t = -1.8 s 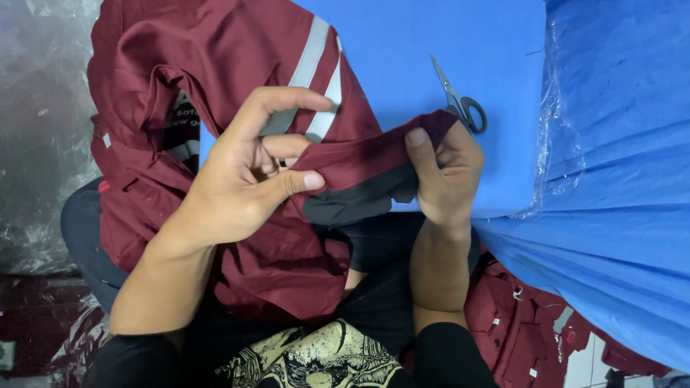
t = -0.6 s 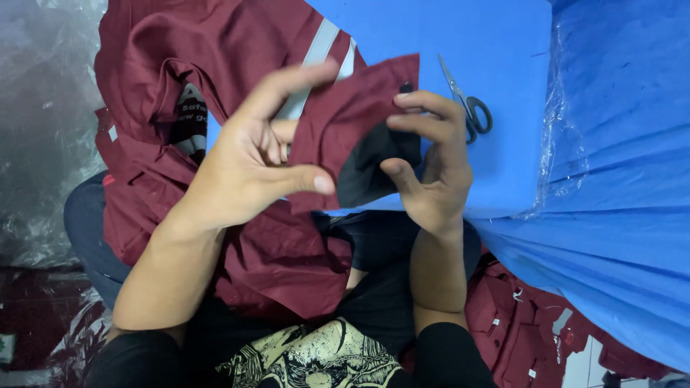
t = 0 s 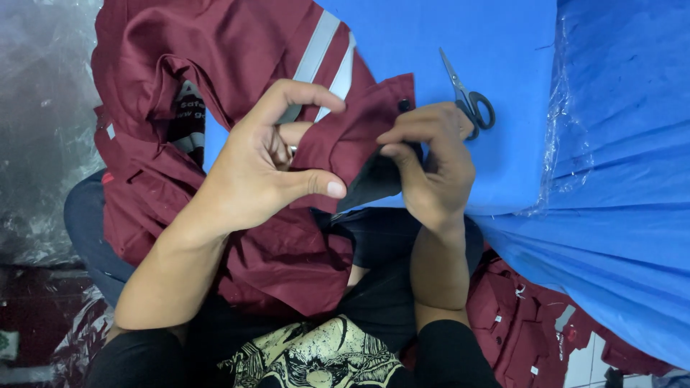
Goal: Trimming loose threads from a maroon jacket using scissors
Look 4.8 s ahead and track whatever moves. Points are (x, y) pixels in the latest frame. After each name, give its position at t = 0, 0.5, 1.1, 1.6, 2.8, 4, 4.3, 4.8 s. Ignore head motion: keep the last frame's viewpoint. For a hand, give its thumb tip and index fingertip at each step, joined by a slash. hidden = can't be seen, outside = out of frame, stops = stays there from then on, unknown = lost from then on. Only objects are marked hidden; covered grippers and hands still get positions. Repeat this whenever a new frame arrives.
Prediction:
left hand: (347, 191)/(337, 111) (297, 117)/(301, 91) (316, 133)/(322, 118) (308, 118)/(322, 94) (352, 165)/(353, 138) (342, 142)/(351, 129) (339, 136)/(343, 150) (334, 142)/(345, 140)
right hand: (387, 141)/(385, 139) (414, 111)/(415, 112) (477, 114)/(476, 120) (326, 169)/(355, 148) (357, 159)/(364, 153) (352, 152)/(361, 140) (344, 157)/(365, 145) (349, 158)/(359, 151)

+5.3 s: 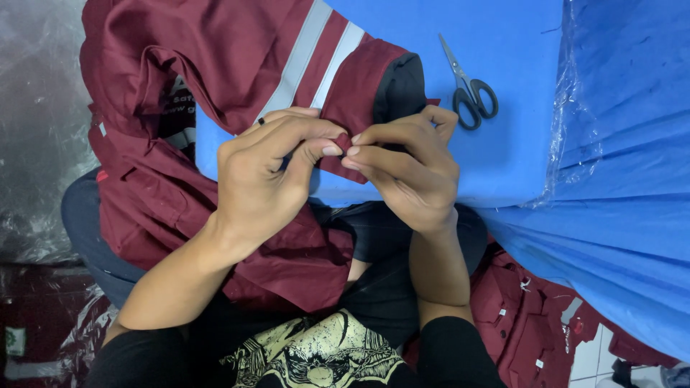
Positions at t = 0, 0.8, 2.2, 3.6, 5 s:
black-handled scissors: (464, 84) (462, 92) (415, 151) stops
left hand: (329, 133)/(339, 136) (339, 143)/(348, 138) (348, 154)/(350, 141) (352, 158)/(352, 149) (351, 156)/(351, 143)
right hand: (345, 154)/(350, 154) (458, 120)/(478, 105) (425, 163)/(454, 137) (423, 157)/(446, 148) (422, 164)/(445, 150)

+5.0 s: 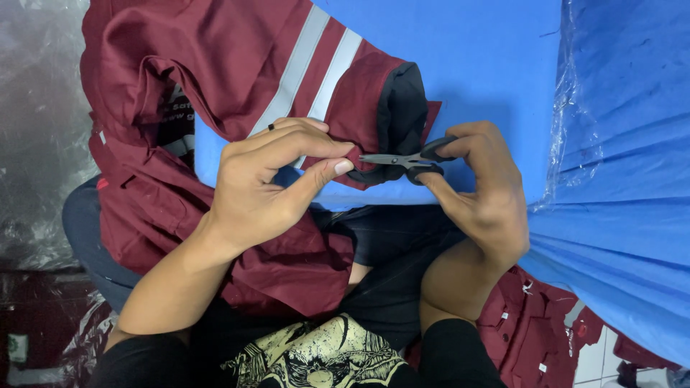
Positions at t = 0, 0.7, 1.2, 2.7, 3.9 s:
black-handled scissors: (410, 161) (415, 157) (507, 100) (461, 105) (461, 105)
left hand: (348, 164)/(348, 151) (349, 165)/(350, 152) (345, 157)/(344, 141) (337, 145)/(331, 122) (333, 144)/(325, 172)
right hand: (421, 169)/(443, 156) (425, 167)/(447, 155) (518, 121)/(498, 101) (351, 173)/(371, 125) (335, 172)/(349, 144)

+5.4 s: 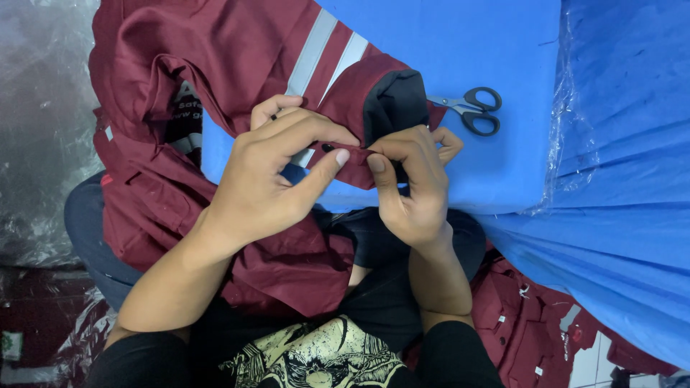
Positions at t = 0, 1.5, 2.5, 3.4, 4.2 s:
left hand: (347, 150)/(353, 151) (345, 158)/(341, 163) (353, 161)/(346, 171) (358, 177)/(352, 182) (342, 157)/(349, 163)
right hand: (376, 157)/(374, 164) (367, 171)/(372, 164) (357, 165)/(365, 170) (358, 173)/(372, 176) (418, 161)/(417, 164)

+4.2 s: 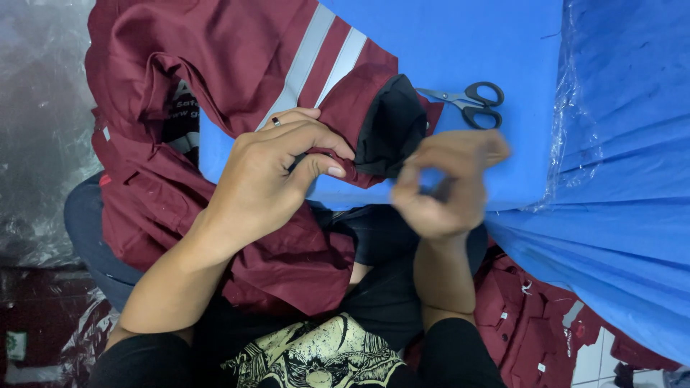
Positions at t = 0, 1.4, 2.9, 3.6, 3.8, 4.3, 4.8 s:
black-handled scissors: (465, 102) (419, 190) (390, 178) (386, 177) (386, 176) (389, 174) (392, 172)
left hand: (342, 153)/(348, 159) (342, 155)/(335, 152) (340, 157)/(339, 161) stops
right hand: (418, 156)/(418, 160) (425, 208)/(447, 185) (395, 198)/(418, 173) (395, 191)/(414, 173) (395, 190)/(414, 172) (397, 185)/(418, 173) (397, 180)/(420, 172)

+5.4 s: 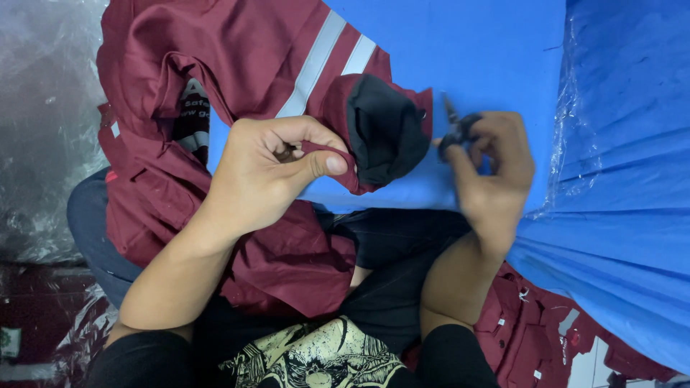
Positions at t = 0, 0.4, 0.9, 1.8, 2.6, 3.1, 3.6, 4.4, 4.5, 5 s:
black-handled scissors: (456, 127) (469, 102) (462, 102) stops
left hand: (348, 155)/(345, 162) (350, 173)/(354, 165) (354, 181)/(357, 175) (352, 177)/(357, 175) (350, 237)/(327, 236) (363, 160)/(354, 103) (351, 154)/(358, 110) (375, 197)/(330, 165) (372, 188)/(325, 178) (360, 186)/(360, 158)
right hand: (444, 142)/(469, 144) (485, 125)/(486, 102) (403, 175)/(410, 162) (511, 135)/(507, 123) (438, 132)/(423, 110) (380, 178)/(381, 171) (419, 152)/(436, 122) (405, 168)/(428, 127) (409, 173)/(428, 129) (417, 171)/(420, 140)

